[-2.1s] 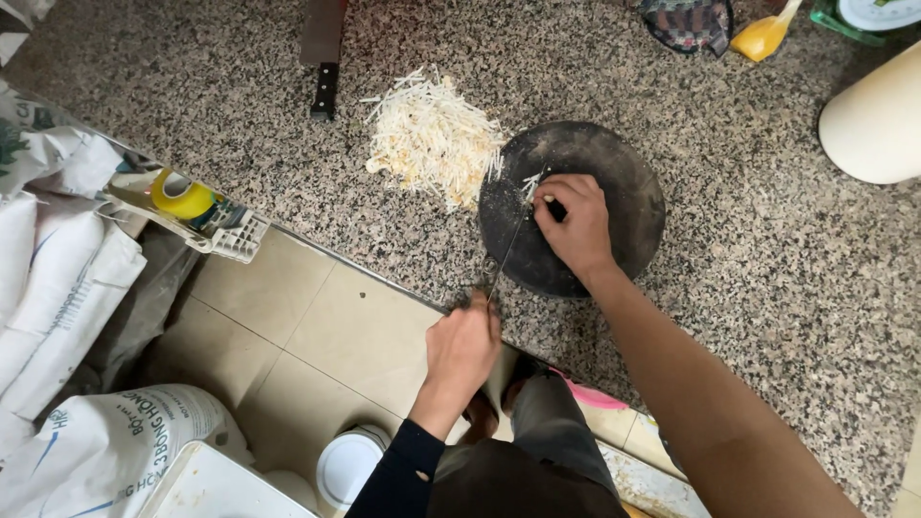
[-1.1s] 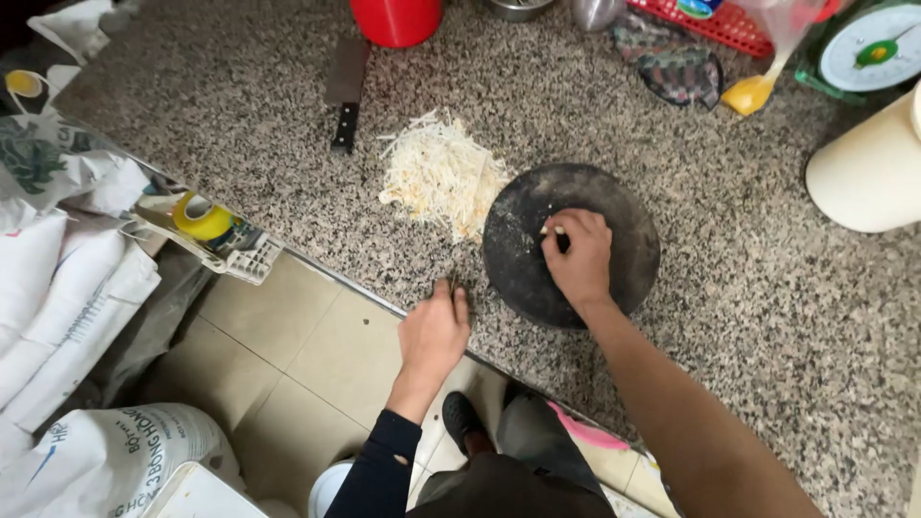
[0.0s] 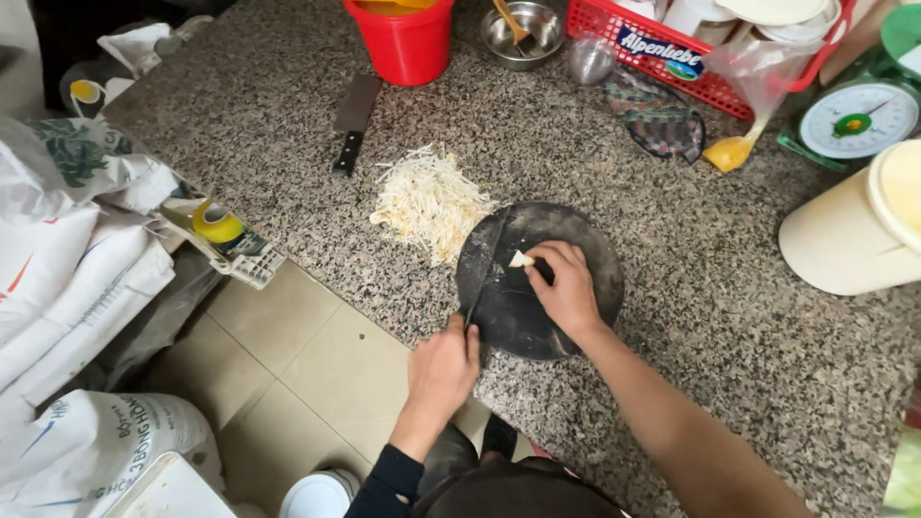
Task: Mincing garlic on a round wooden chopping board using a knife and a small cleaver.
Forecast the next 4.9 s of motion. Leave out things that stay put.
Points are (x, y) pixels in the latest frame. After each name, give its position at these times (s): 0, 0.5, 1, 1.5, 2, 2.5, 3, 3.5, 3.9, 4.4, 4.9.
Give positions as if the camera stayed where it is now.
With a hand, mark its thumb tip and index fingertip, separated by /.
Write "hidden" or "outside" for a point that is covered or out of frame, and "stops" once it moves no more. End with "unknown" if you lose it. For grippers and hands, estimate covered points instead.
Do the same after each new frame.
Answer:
long thin knife with black handle: (479, 291) (500, 298) (501, 300) (502, 297) (502, 300) (494, 306) (500, 307) (498, 309) (492, 306) (498, 309) (490, 324)
left hand: (472, 326)/(462, 333) (494, 340)/(482, 346) (496, 344)/(485, 352) (494, 338)/(484, 345) (494, 344)/(482, 345) (487, 350)/(478, 357) (492, 351)/(481, 346) (491, 357)/(480, 360) (485, 351)/(475, 355) (490, 354)/(482, 361) (481, 371)/(470, 370)

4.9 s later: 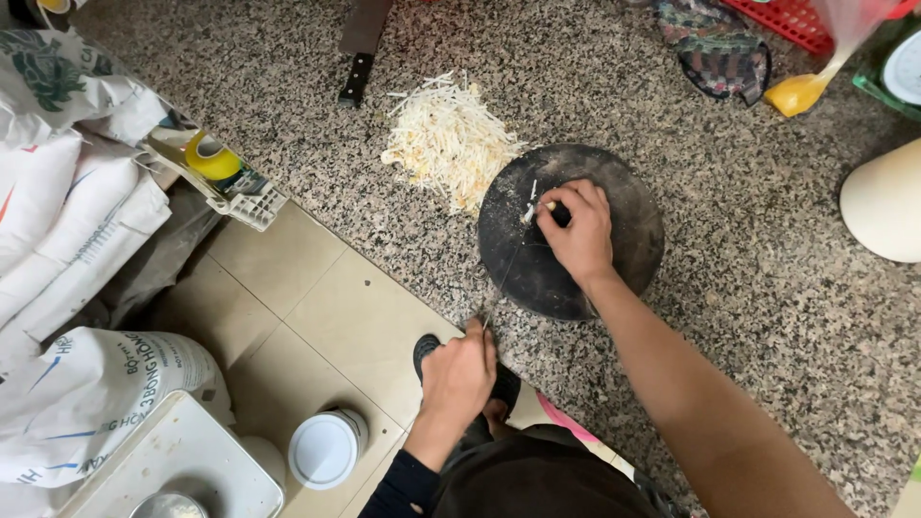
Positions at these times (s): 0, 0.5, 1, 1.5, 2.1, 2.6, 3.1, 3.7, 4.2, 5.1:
long thin knife with black handle: (499, 285) (508, 268) (510, 269) (513, 270) (507, 285) (513, 268) (511, 276) (512, 268) stops
left hand: (488, 334)/(475, 331) (497, 315)/(486, 324) (498, 315)/(488, 322) (502, 317)/(490, 321) (493, 332)/(481, 322) (502, 316)/(492, 321) (497, 325)/(487, 326) (500, 317)/(488, 319) (500, 319)/(489, 327) (501, 317)/(488, 317)

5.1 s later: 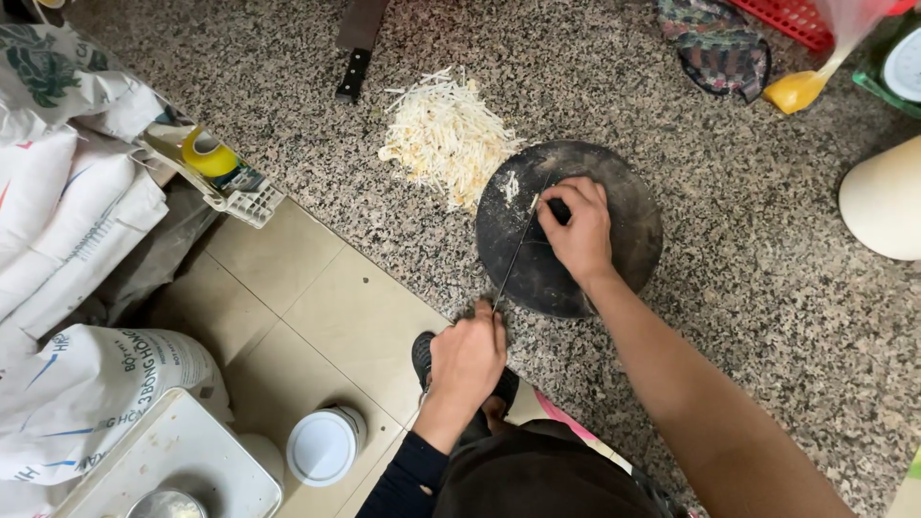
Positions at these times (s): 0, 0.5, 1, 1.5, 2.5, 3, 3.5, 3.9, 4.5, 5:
long thin knife with black handle: (511, 268) (513, 262) (496, 273) (510, 271) (511, 272) (503, 288) (510, 273) stops
left hand: (497, 315)/(483, 315) (499, 310)/(489, 306) (487, 317)/(477, 319) (497, 317)/(487, 321) (497, 320)/(487, 325) (490, 336)/(479, 332) (497, 321)/(485, 326) (500, 318)/(488, 309) (495, 322)/(485, 326) (492, 323)/(484, 318)

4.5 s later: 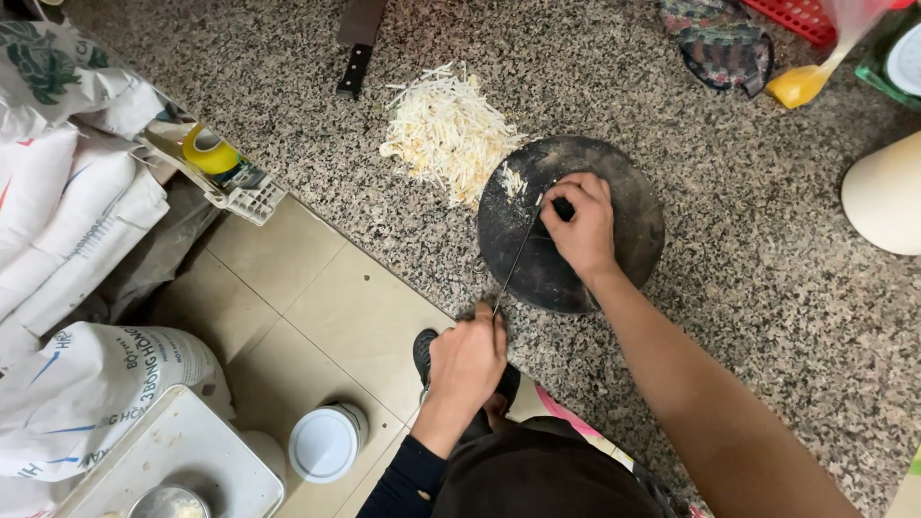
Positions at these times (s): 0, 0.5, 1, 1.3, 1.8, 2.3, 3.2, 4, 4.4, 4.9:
long thin knife with black handle: (511, 269) (510, 269) (506, 271) (510, 272) (513, 273) (504, 288) (470, 239) (435, 198) (413, 172) (404, 168)
left hand: (496, 319)/(486, 322) (494, 320)/(485, 314) (493, 320)/(483, 324) (496, 321)/(485, 321) (499, 320)/(487, 325) (488, 339)/(476, 333) (455, 289)/(448, 297) (423, 249)/(416, 247) (409, 222)/(405, 233) (404, 217)/(399, 223)
right hand: (549, 205)/(551, 199) (547, 205)/(549, 200) (547, 204)/(552, 199) (550, 204)/(554, 201) (551, 205)/(556, 201) (551, 203)/(557, 200) (596, 188)/(589, 181) (593, 190)/(592, 181) (591, 191)/(594, 183) (584, 192)/(589, 184)

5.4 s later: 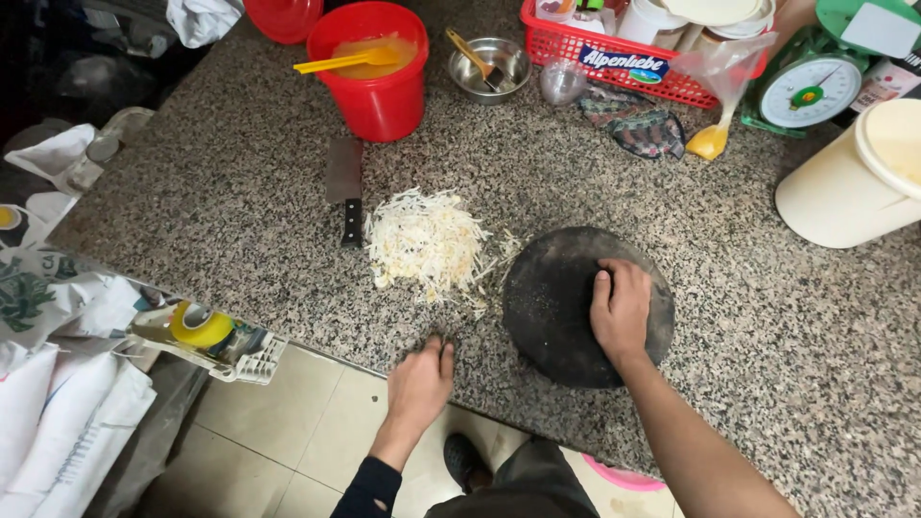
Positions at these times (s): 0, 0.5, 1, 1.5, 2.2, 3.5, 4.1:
long thin knife with black handle: (436, 302) (411, 280) (305, 271) (308, 266) (342, 255) stops
round dark wooden chopping board: (589, 307) (589, 308) (588, 312) (583, 307) (594, 315) (854, 384) outside
left hand: (448, 346)/(440, 349) (410, 327)/(403, 321) (325, 306)/(290, 287) (322, 301)/(298, 288) (539, 334)/(506, 307) (788, 405)/(757, 345) (890, 324)/(858, 274)
right hand: (602, 273)/(604, 263) (561, 282)/(564, 267) (544, 274)/(547, 260) (547, 269)/(547, 257) (674, 317)/(678, 312) (895, 425)/(918, 439) outside

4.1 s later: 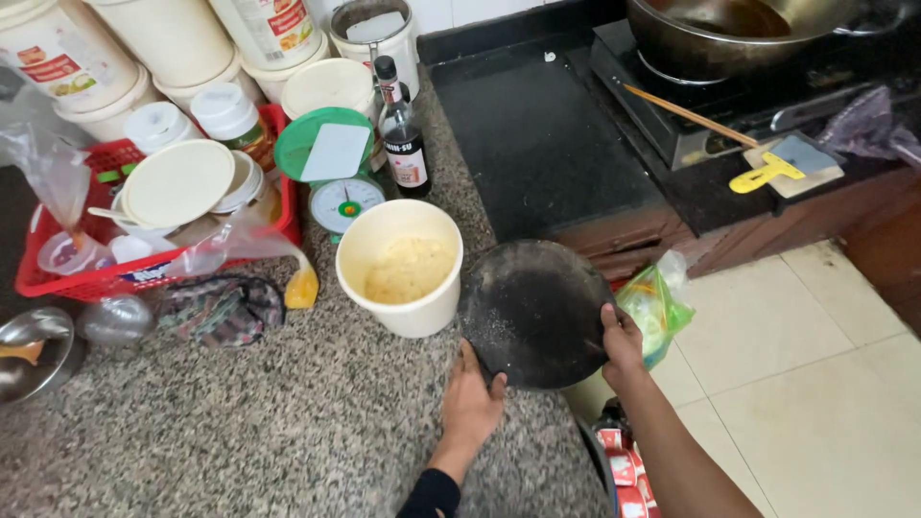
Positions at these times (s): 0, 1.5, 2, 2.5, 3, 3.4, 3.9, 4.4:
round dark wooden chopping board: (537, 314) (451, 254) hidden hidden hidden hidden hidden hidden
left hand: (501, 377)/(458, 340) (315, 483)/(279, 429) outside outside outside outside outside outside
right hand: (607, 305)/(602, 306) (295, 404)/(254, 435) outside outside outside outside outside outside

